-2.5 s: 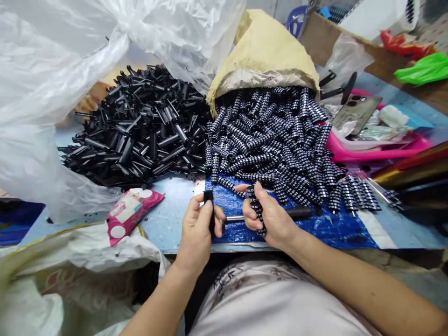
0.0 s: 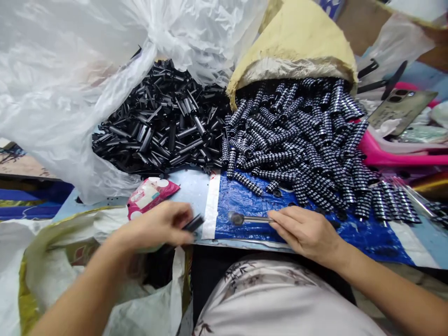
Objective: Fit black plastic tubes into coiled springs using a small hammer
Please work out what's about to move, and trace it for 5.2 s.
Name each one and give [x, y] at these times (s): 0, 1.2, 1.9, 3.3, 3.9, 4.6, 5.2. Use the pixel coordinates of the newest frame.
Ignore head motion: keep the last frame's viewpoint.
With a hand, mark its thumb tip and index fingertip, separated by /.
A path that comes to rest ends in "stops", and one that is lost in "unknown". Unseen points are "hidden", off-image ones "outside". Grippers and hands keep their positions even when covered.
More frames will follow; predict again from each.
small hammer with black grip: [280, 221] [284, 217] [284, 217] [283, 219] [265, 210] [263, 233] [278, 217]
black plastic tube piece: hidden hidden [232, 195] [228, 196] [218, 203] [223, 209] hidden
black and white coil roller: hidden [272, 195] [277, 197] [232, 197] [218, 212] [221, 217] hidden
left hand: [194, 239]/[189, 231] [175, 158]/[176, 158] [243, 190]/[238, 193] [238, 202]/[236, 199] [232, 214]/[222, 208] [234, 214]/[222, 206] [188, 194]/[187, 198]
right hand: [274, 225]/[265, 217] [272, 176]/[258, 186] [279, 171]/[260, 180] [271, 227]/[270, 206] [263, 216]/[251, 205] [250, 236]/[243, 229] [235, 183]/[242, 178]

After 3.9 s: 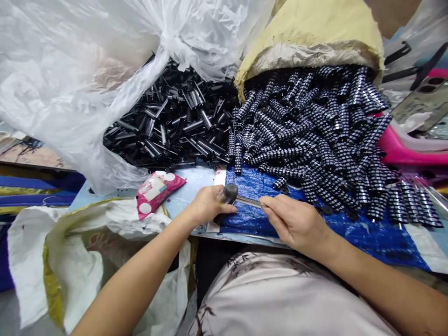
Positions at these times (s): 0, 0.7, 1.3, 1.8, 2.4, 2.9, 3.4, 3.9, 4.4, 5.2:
small hammer with black grip: [270, 206] [266, 229] [283, 214] [283, 214] [283, 214] [283, 214] [283, 214] [283, 214] [288, 203] [269, 226]
black plastic tube piece: hidden hidden hidden hidden [213, 192] [261, 187] [252, 193] [256, 210] [230, 198] [217, 198]
black and white coil roller: hidden hidden hidden [248, 165] [270, 198] [274, 190] [267, 209] [262, 212] [227, 204] [215, 204]
left hand: [237, 210]/[226, 203] [238, 209]/[227, 201] [193, 189]/[192, 193] [194, 150]/[198, 155] [221, 182]/[214, 183] [283, 194]/[273, 190] [252, 188]/[261, 202] [262, 199]/[261, 201] [235, 206]/[230, 200] [216, 214]/[207, 209]
right hand: [268, 213]/[256, 202] [254, 232]/[247, 225] [240, 178]/[247, 174] [237, 167]/[243, 159] [273, 166]/[254, 181] [288, 169]/[263, 166] [261, 230]/[276, 186] [260, 244]/[273, 184] [287, 207]/[278, 198] [266, 230]/[256, 223]

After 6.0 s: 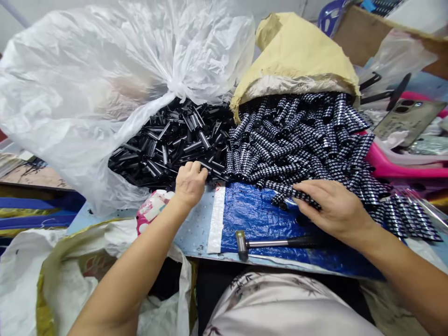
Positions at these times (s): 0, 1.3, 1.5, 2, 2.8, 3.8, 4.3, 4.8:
small hammer with black grip: [286, 243] [286, 243] [286, 243] [286, 243] [273, 222] [285, 232] stops
black plastic tube piece: [203, 168] [261, 218] [257, 214] [263, 229] [226, 214] hidden hidden hidden
black and white coil roller: [302, 197] [276, 217] [275, 228] [269, 229] [224, 222] hidden hidden hidden
black plastic tube piece: hidden hidden hidden hidden hidden hidden [207, 177] [238, 211]
black and white coil roller: hidden hidden hidden hidden hidden [285, 197] [281, 193] [288, 217]
left hand: [205, 174]/[208, 180] [276, 215]/[271, 223] [258, 203]/[267, 212] [270, 214]/[269, 214] [241, 226]/[232, 219] [204, 183]/[209, 183] [202, 170]/[206, 173] [255, 206]/[251, 208]
right hand: [298, 200]/[293, 188] [272, 246]/[288, 196] [268, 252]/[287, 204] [265, 257]/[279, 206] [268, 225]/[260, 217] [287, 202]/[276, 197] [281, 199]/[271, 190] [291, 188]/[269, 196]

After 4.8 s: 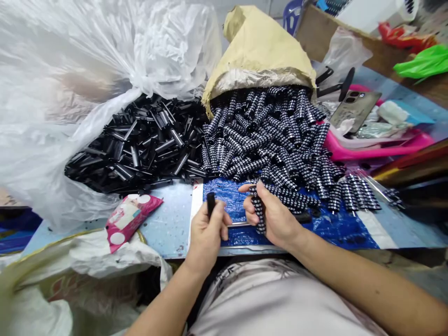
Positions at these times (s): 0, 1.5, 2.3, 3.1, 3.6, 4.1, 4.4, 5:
small hammer with black grip: [262, 222] [265, 222] [246, 242] [262, 230] stops
black and white coil roller: [258, 209] [204, 220] [208, 226] hidden hidden hidden hidden hidden
black plastic tube piece: hidden hidden hidden hidden [162, 185] [220, 222] [236, 217] [235, 224]
black and white coil roller: hidden [268, 205] [268, 205] [265, 207] [264, 197] [264, 215] [260, 214] [246, 233]
left hand: [227, 202]/[226, 204] [211, 216]/[209, 212] [219, 224]/[208, 219] [160, 187]/[164, 191] [167, 180]/[165, 177] [223, 207]/[217, 205] [255, 218]/[245, 212] [231, 208]/[242, 219]
right hand: [257, 181]/[240, 191] [262, 224]/[258, 220] [242, 246]/[234, 239] [271, 211]/[271, 207] [270, 202]/[270, 195] [265, 187]/[247, 198] [264, 191]/[246, 198] [243, 260]/[249, 206]

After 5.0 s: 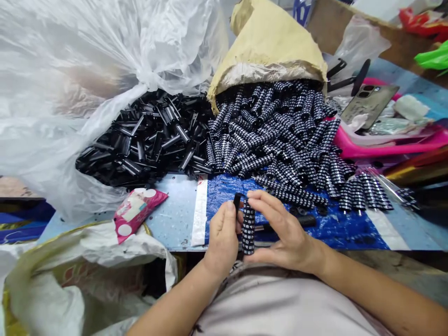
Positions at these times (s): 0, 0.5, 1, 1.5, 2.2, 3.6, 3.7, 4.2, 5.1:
small hammer with black grip: [267, 226] [267, 226] [264, 209] [243, 234] [257, 224] stops
black plastic tube piece: [238, 219] [239, 217] [214, 212] [215, 212] hidden hidden hidden hidden hidden
black and white coil roller: [249, 228] [242, 221] [213, 219] [213, 219] hidden hidden hidden hidden hidden
black plastic tube piece: hidden hidden hidden hidden hidden [193, 211] [197, 206] [221, 209] [237, 212]
black and white coil roller: hidden hidden hidden hidden hidden [275, 203] [264, 209] [265, 214] [252, 220]
left hand: [234, 203]/[245, 214] [241, 211]/[239, 207] [220, 218]/[214, 214] [222, 219]/[211, 214] [172, 181]/[177, 177] [189, 217]/[192, 212] [196, 210]/[196, 209] [230, 204]/[227, 213] [249, 209]/[248, 208]
right hand: [245, 254]/[253, 200] [249, 253]/[254, 204] [266, 218]/[253, 210] [241, 238]/[232, 235] [251, 230]/[250, 224] [281, 184]/[272, 189] [271, 181]/[258, 193] [263, 186]/[243, 195] [246, 249]/[257, 193]

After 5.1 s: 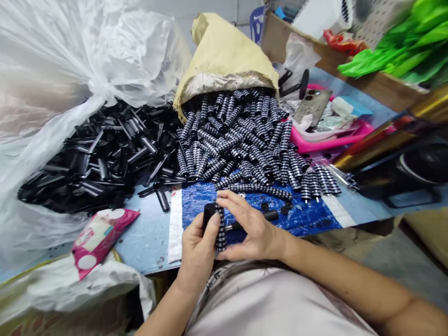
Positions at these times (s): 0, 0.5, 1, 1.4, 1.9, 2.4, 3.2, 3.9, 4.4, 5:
small hammer with black grip: [237, 225] [237, 225] [236, 228] [240, 211] [231, 219] [225, 250] [232, 230] stops
black plastic tube piece: [209, 222] [215, 227] [189, 225] [188, 228] [184, 236] [190, 228] hidden hidden hidden hidden
black and white coil roller: [221, 229] [220, 233] [193, 228] [186, 236] [181, 248] [186, 240] hidden hidden hidden hidden
black plastic tube piece: [162, 199] [162, 199] [162, 199] [162, 199] [162, 199] [162, 199] [154, 200] [166, 223] [222, 218] [218, 222]
black and white coil roller: hidden hidden hidden hidden hidden hidden [274, 191] [277, 196] [242, 212] [224, 235]
left hand: [219, 217]/[221, 215] [214, 216]/[219, 213] [194, 218]/[192, 215] [193, 232]/[190, 228] [197, 235]/[185, 230] [198, 232]/[187, 229] [153, 206]/[150, 209] [170, 214]/[166, 210] [238, 219]/[231, 216] [214, 213]/[220, 220]
right hand: [220, 259]/[221, 202] [221, 267]/[223, 213] [231, 240]/[227, 221] [241, 222]/[233, 217] [230, 231]/[217, 222] [223, 255]/[215, 248] [276, 198]/[274, 188] [287, 178]/[276, 181] [245, 187]/[229, 195] [220, 263]/[225, 208]

